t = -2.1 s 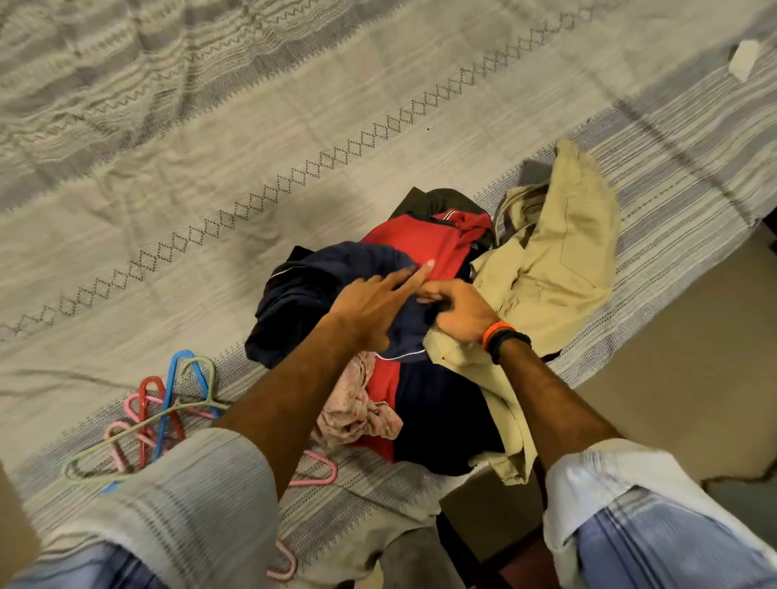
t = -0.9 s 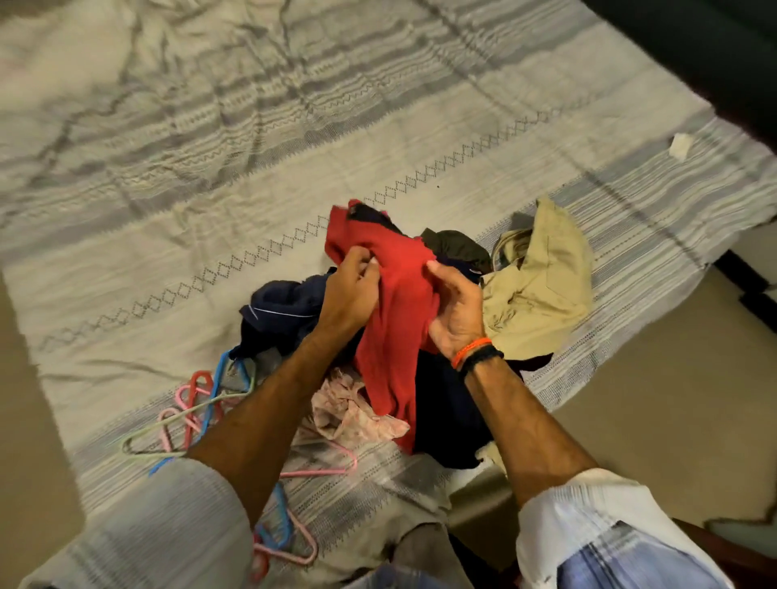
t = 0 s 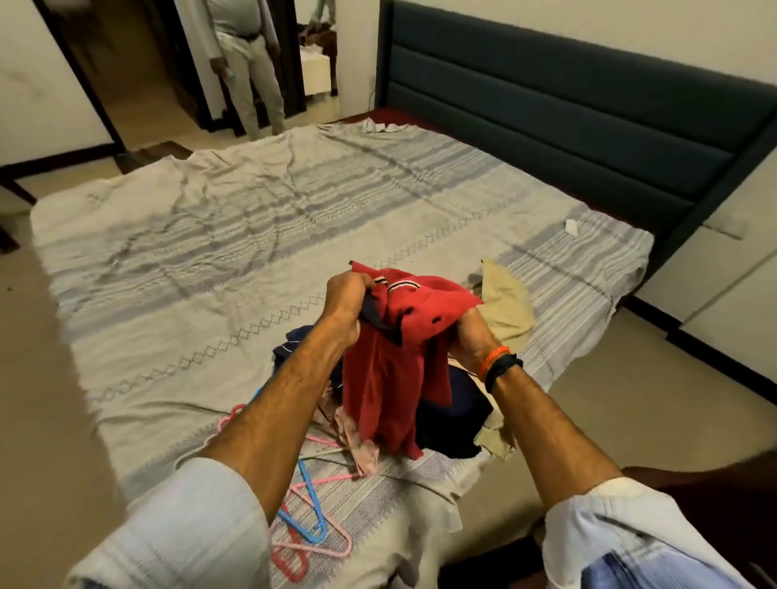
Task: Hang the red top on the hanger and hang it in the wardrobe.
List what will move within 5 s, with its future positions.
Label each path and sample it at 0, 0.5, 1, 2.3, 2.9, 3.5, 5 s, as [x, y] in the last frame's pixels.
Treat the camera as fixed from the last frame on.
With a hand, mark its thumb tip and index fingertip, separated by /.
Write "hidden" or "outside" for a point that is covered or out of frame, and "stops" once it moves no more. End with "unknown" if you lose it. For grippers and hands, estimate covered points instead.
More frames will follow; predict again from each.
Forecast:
red polo shirt: [398, 350] [416, 423] outside hidden hidden hidden hidden
left hand: [374, 293]/[379, 286] [413, 369]/[402, 366] outside unknown
right hand: [429, 295]/[417, 292] [414, 369]/[407, 362] outside unknown

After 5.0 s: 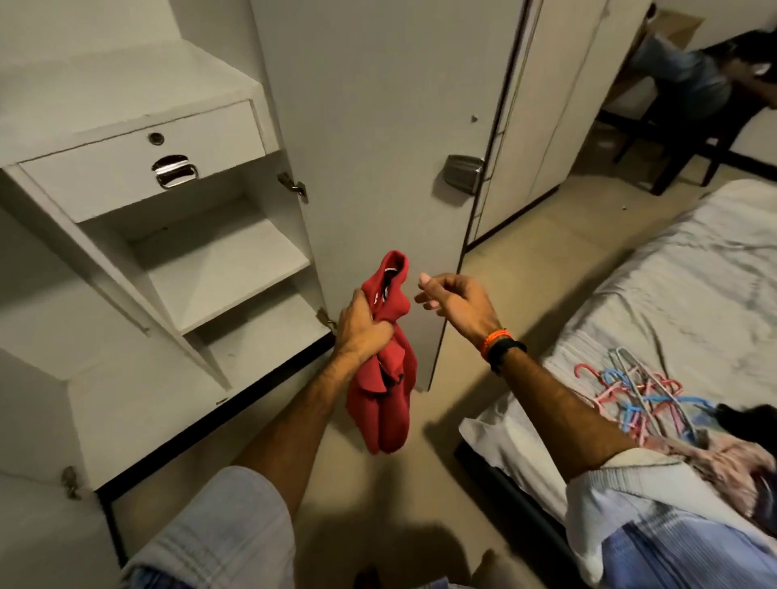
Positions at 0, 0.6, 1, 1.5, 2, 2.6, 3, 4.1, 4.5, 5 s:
red polo shirt: [384, 364] [551, 386] [582, 396] [572, 399] [569, 390] [572, 397] [562, 402] [568, 382] [568, 382] [487, 356]
light pink plastic hanger: [613, 407] [613, 407] [613, 407] [613, 425] [640, 408] [607, 400] [589, 397] [633, 415] [635, 388] [563, 339]
left hand: [395, 320]/[376, 293] [571, 366]/[554, 340] [613, 382]/[596, 364] [594, 389]/[579, 371] [591, 374]/[565, 362] [619, 400]/[588, 383] [595, 391]/[580, 379] [605, 361]/[570, 358] [559, 317]/[552, 330] [467, 267]/[469, 278]
right hand: [419, 278]/[418, 294] [617, 381]/[608, 372] [645, 416]/[646, 417] [591, 416]/[612, 425] [630, 404]/[627, 398] [608, 398]/[592, 385] [598, 401]/[593, 388] [636, 402]/[633, 400] [629, 377]/[642, 378] [561, 332]/[557, 330]

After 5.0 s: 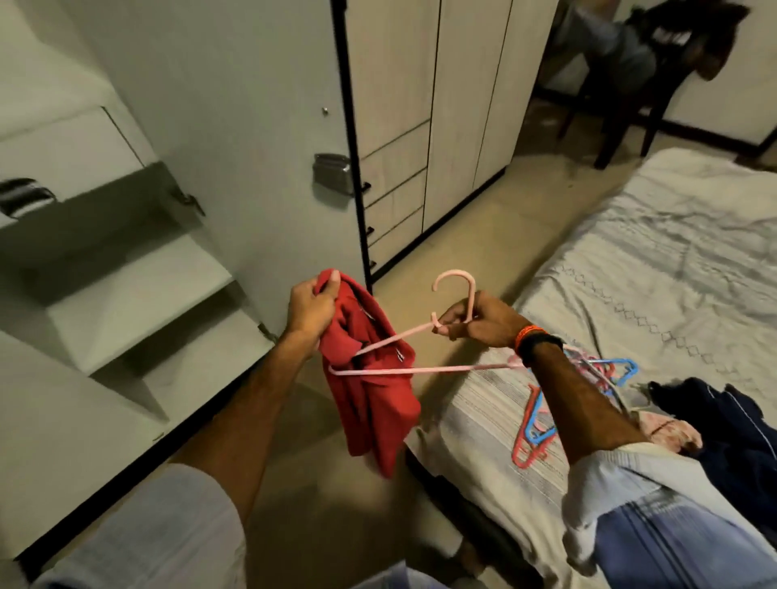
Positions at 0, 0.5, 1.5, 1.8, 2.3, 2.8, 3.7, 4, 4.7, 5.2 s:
red polo shirt: [368, 370] [151, 367] [42, 514] [56, 459] [42, 423] [28, 456] [18, 459] outside [75, 469] [89, 447]
light pink plastic hanger: [449, 340] [302, 315] [94, 380] [109, 358] [107, 333] [69, 343] outside outside [14, 330] [30, 323]
left hand: [335, 274]/[342, 285] [103, 238]/[104, 232] outside/[3, 286] [28, 298]/[36, 296] [65, 310]/[45, 260] outside outside outside outside outside
right hand: [443, 333]/[439, 332] [295, 296]/[287, 296] [49, 361]/[45, 357] [73, 332]/[49, 353] [92, 305]/[68, 313] [106, 346]/[117, 340] [210, 290]/[206, 274] [119, 270]/[128, 287] [84, 343]/[59, 331] [100, 328]/[69, 330]

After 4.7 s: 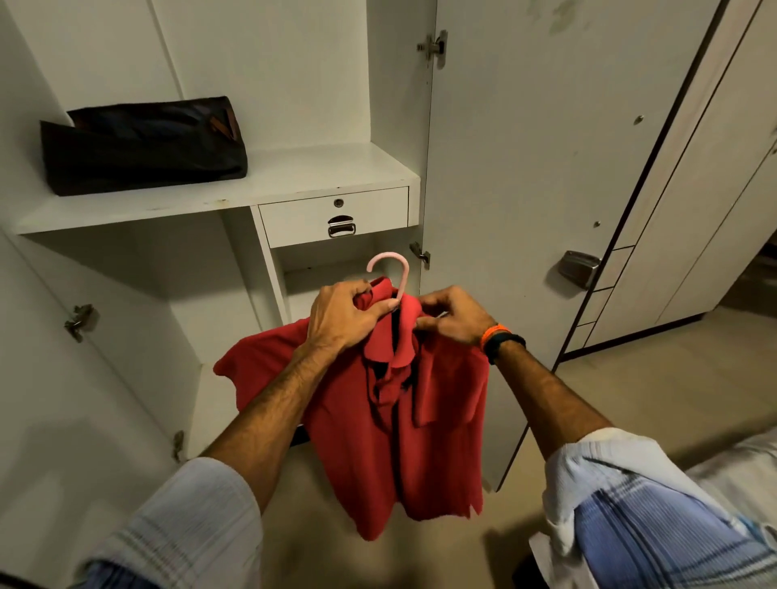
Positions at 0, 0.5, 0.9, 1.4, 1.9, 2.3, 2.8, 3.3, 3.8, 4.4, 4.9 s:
red polo shirt: [382, 401] [394, 391] [402, 399] [405, 402] [383, 351] [338, 264] [324, 197] [321, 200] stops
light pink plastic hanger: [391, 304] [400, 303] [397, 313] [398, 304] [370, 248] [323, 170] [307, 113] [306, 123] [305, 138] stops
left hand: [397, 296]/[364, 311] [354, 291]/[356, 295] [344, 285]/[346, 280] [371, 302]/[365, 299] [347, 254]/[337, 251] [310, 177]/[303, 177] [295, 119]/[290, 117] [298, 129]/[291, 129] [302, 154]/[304, 150] [304, 168]/[304, 157] [309, 157]/[307, 158]
right hand: [415, 326]/[404, 314] [425, 321]/[416, 315] [435, 321]/[426, 316] [436, 301]/[432, 300] [409, 249]/[404, 242] [361, 179]/[358, 172] [337, 122]/[333, 114] [334, 132]/[332, 128] [326, 150]/[318, 144] [315, 163]/[309, 157] [320, 156]/[315, 154]

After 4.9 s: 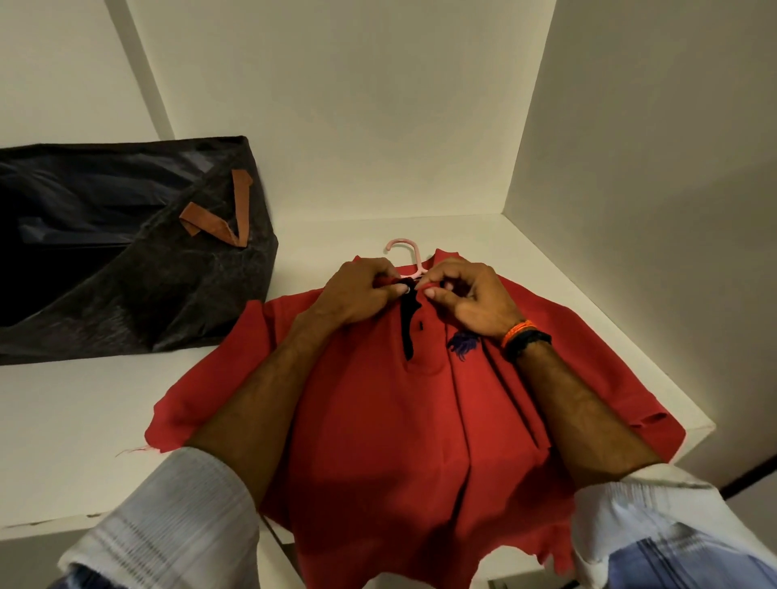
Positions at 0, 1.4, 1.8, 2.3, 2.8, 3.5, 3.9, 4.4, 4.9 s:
left hand: [403, 286]/[397, 284] [388, 307]/[394, 266] [409, 308]/[402, 272] [404, 309]/[399, 269] [408, 312]/[406, 275] [409, 310]/[402, 276] [414, 312]/[403, 276] [413, 305]/[392, 274] [397, 331]/[404, 326]
right hand: [429, 293]/[419, 289] [418, 297]/[408, 289] [419, 300]/[413, 292] [416, 307]/[415, 295] [421, 310]/[418, 301] [422, 302]/[421, 280] [422, 298]/[423, 282] [422, 298]/[425, 293] [418, 335]/[426, 336]

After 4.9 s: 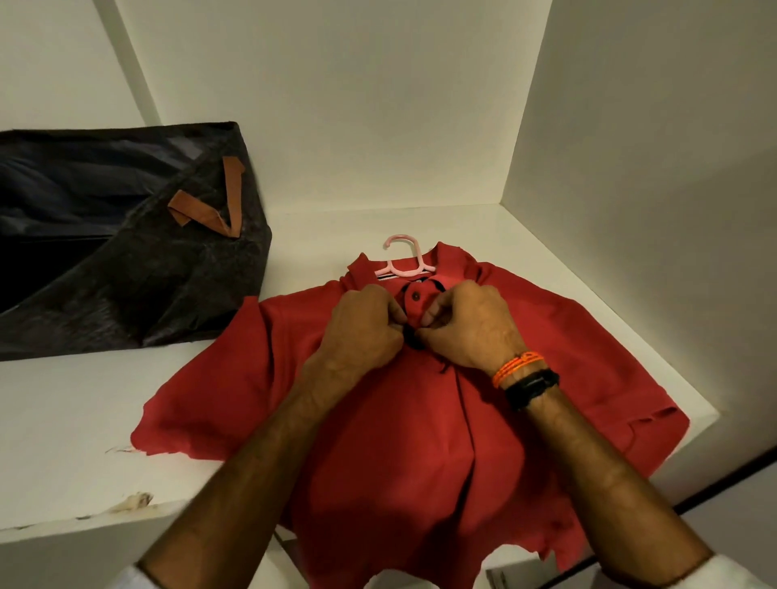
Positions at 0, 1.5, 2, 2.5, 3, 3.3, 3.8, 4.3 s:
left hand: [395, 324]/[402, 320] [413, 325]/[416, 325] [404, 325]/[416, 323] [429, 305]/[422, 322] [416, 320]/[393, 297] [418, 327]/[400, 292] [384, 260]/[373, 252] [382, 276]/[349, 265]
right hand: [417, 329]/[425, 330] [434, 314]/[436, 306] [423, 319]/[435, 302] [422, 322]/[439, 304] [426, 318]/[443, 306] [435, 321]/[450, 310] [421, 264]/[423, 262] [426, 276]/[435, 269]

